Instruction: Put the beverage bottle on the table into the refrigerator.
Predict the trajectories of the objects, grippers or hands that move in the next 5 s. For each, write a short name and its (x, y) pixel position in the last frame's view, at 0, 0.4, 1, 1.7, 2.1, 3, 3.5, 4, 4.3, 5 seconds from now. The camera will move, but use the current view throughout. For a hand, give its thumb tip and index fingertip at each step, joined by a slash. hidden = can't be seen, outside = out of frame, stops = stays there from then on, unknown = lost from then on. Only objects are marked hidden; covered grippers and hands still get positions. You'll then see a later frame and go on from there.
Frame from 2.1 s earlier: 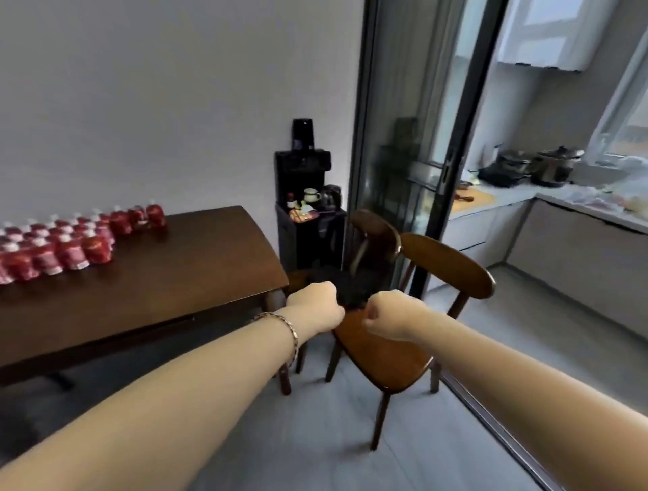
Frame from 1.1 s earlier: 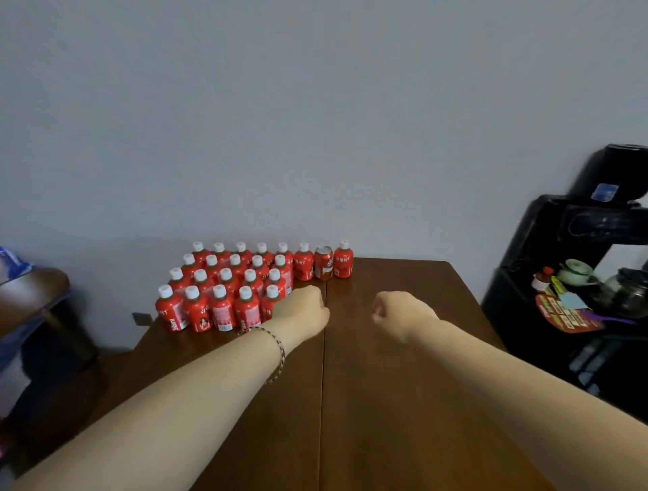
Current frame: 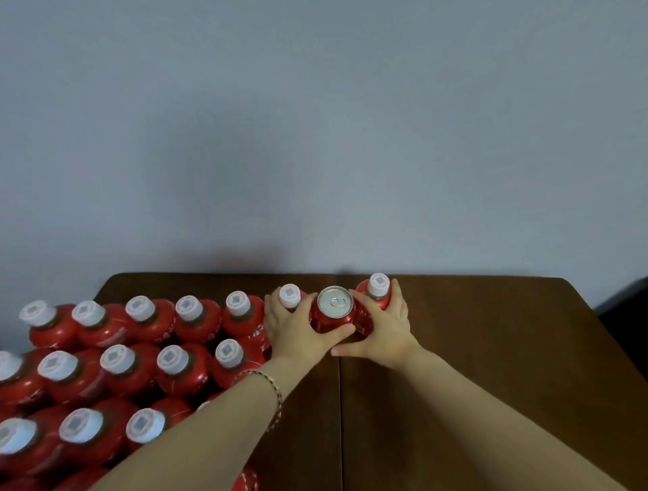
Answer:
two red bottles and a cola can: (335, 307) (346, 342) (351, 366) (423, 486) hidden hidden hidden hidden hidden hidden
left hand: (359, 324)/(324, 292) (360, 389)/(346, 343) (366, 435)/(361, 363) outside unknown
right hand: (331, 347)/(347, 288) (337, 399)/(343, 332) (347, 434)/(341, 351) outside/(423, 461) unknown

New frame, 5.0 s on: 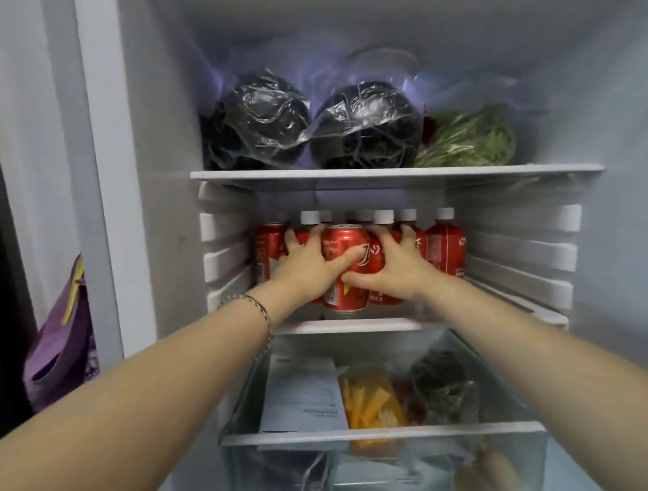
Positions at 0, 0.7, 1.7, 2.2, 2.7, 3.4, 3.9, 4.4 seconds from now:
two red bottles and a cola can: (346, 263) (335, 258) (401, 279) hidden hidden hidden hidden hidden
left hand: (364, 249)/(327, 223) (338, 249)/(292, 233) outside unknown
right hand: (339, 278)/(365, 224) (336, 267)/(399, 229) outside unknown

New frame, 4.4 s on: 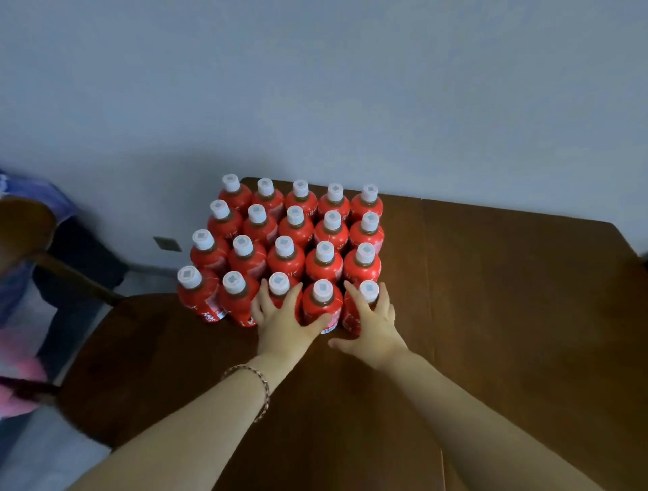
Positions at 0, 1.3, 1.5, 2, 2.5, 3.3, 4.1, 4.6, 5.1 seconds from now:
three red juice bottles: (322, 306) (346, 348) (347, 349) (351, 351) (390, 358) hidden hidden hidden hidden
left hand: (329, 314)/(302, 279) (351, 404)/(356, 336) (351, 396)/(350, 338) (355, 411)/(355, 343) (391, 429)/(407, 359) unknown
right hand: (329, 340)/(347, 278) (349, 403)/(344, 336) (343, 397)/(348, 340) (338, 398)/(353, 337) (376, 423)/(395, 345) unknown

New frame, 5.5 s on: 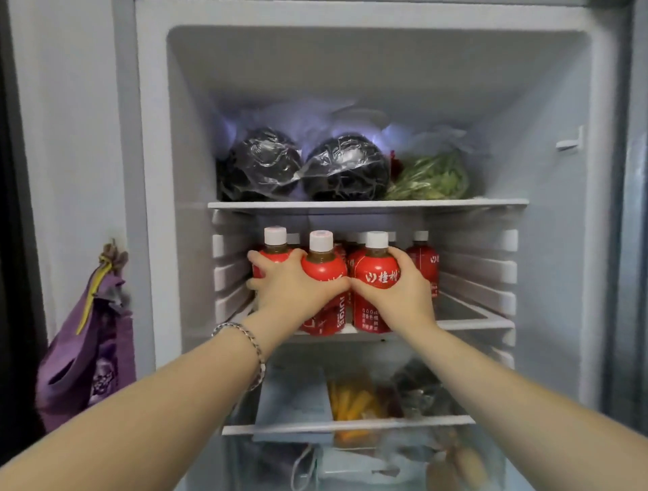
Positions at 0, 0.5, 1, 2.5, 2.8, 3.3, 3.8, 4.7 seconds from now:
three red juice bottles: (326, 285) (307, 281) (308, 278) hidden hidden hidden hidden hidden
left hand: (352, 277)/(306, 254) (294, 274)/(282, 243) (312, 279)/(293, 243) unknown
right hand: (344, 278)/(381, 245) (299, 295)/(363, 244) (318, 304)/(367, 241) unknown

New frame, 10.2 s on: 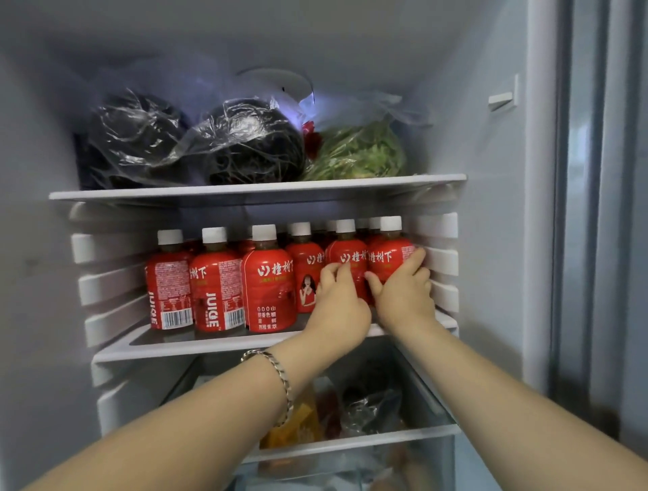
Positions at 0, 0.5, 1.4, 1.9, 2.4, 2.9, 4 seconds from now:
three red juice bottles: (218, 289) (218, 289) (213, 282) (227, 310) hidden hidden hidden
left hand: (355, 296)/(346, 256) (338, 291)/(350, 270) (297, 282)/(286, 231) outside unknown
right hand: (365, 269)/(422, 245) (380, 288)/(418, 245) (357, 308)/(367, 310) outside unknown

